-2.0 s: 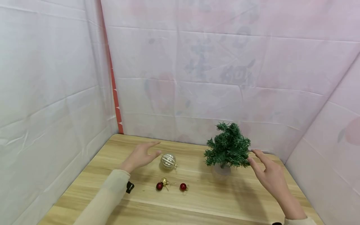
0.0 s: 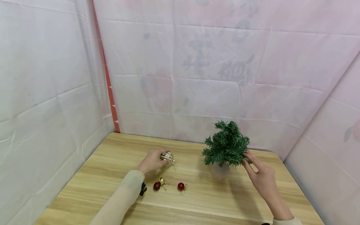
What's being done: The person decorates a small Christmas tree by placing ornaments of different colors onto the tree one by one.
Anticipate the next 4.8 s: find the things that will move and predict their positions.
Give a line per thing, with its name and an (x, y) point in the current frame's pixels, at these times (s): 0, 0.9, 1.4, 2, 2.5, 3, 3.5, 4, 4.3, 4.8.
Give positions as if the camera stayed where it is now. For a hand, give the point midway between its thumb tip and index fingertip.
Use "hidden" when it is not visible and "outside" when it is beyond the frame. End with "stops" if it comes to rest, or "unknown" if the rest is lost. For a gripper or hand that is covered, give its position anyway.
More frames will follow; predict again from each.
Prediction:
large ribbed silver-gold ball ornament: (167, 159) (167, 156) (171, 151) (174, 149) (176, 148) (178, 148) (180, 149) (180, 150) stops
left hand: (173, 157) (174, 155) (178, 150) (179, 147) (182, 147) (183, 147) (185, 147) (185, 149) stops
right hand: (249, 159) (249, 160) (249, 159) (249, 160) (250, 158) (242, 155) (222, 154) (206, 156) (201, 156) (199, 157)

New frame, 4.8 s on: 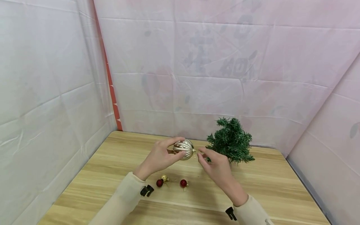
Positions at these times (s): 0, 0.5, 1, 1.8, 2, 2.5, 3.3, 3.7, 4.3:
large ribbed silver-gold ball ornament: (184, 149) (184, 150) (185, 153) (186, 156) (188, 157) (192, 161) (196, 162) (198, 157) (204, 147)
left hand: (189, 148) (189, 149) (190, 151) (191, 152) (190, 152) (197, 153) (205, 150) (209, 146) (214, 135)
right hand: (201, 154) (202, 154) (205, 150) (204, 150) (203, 150) (205, 150) (206, 149) (211, 145) (219, 137)

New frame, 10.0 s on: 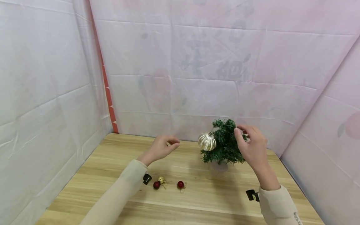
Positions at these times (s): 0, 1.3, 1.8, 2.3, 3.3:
small gold ball ornament: (161, 180) (161, 180) (161, 180) (161, 180) (167, 190)
left hand: (183, 146) (171, 164) (168, 168) (167, 173) (173, 189)
right hand: (241, 129) (249, 138) stops

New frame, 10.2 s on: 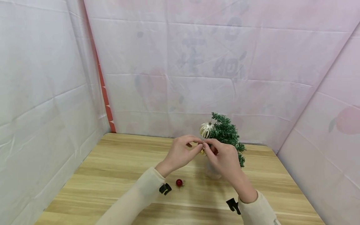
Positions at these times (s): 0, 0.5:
small gold ball ornament: (202, 151) (206, 145)

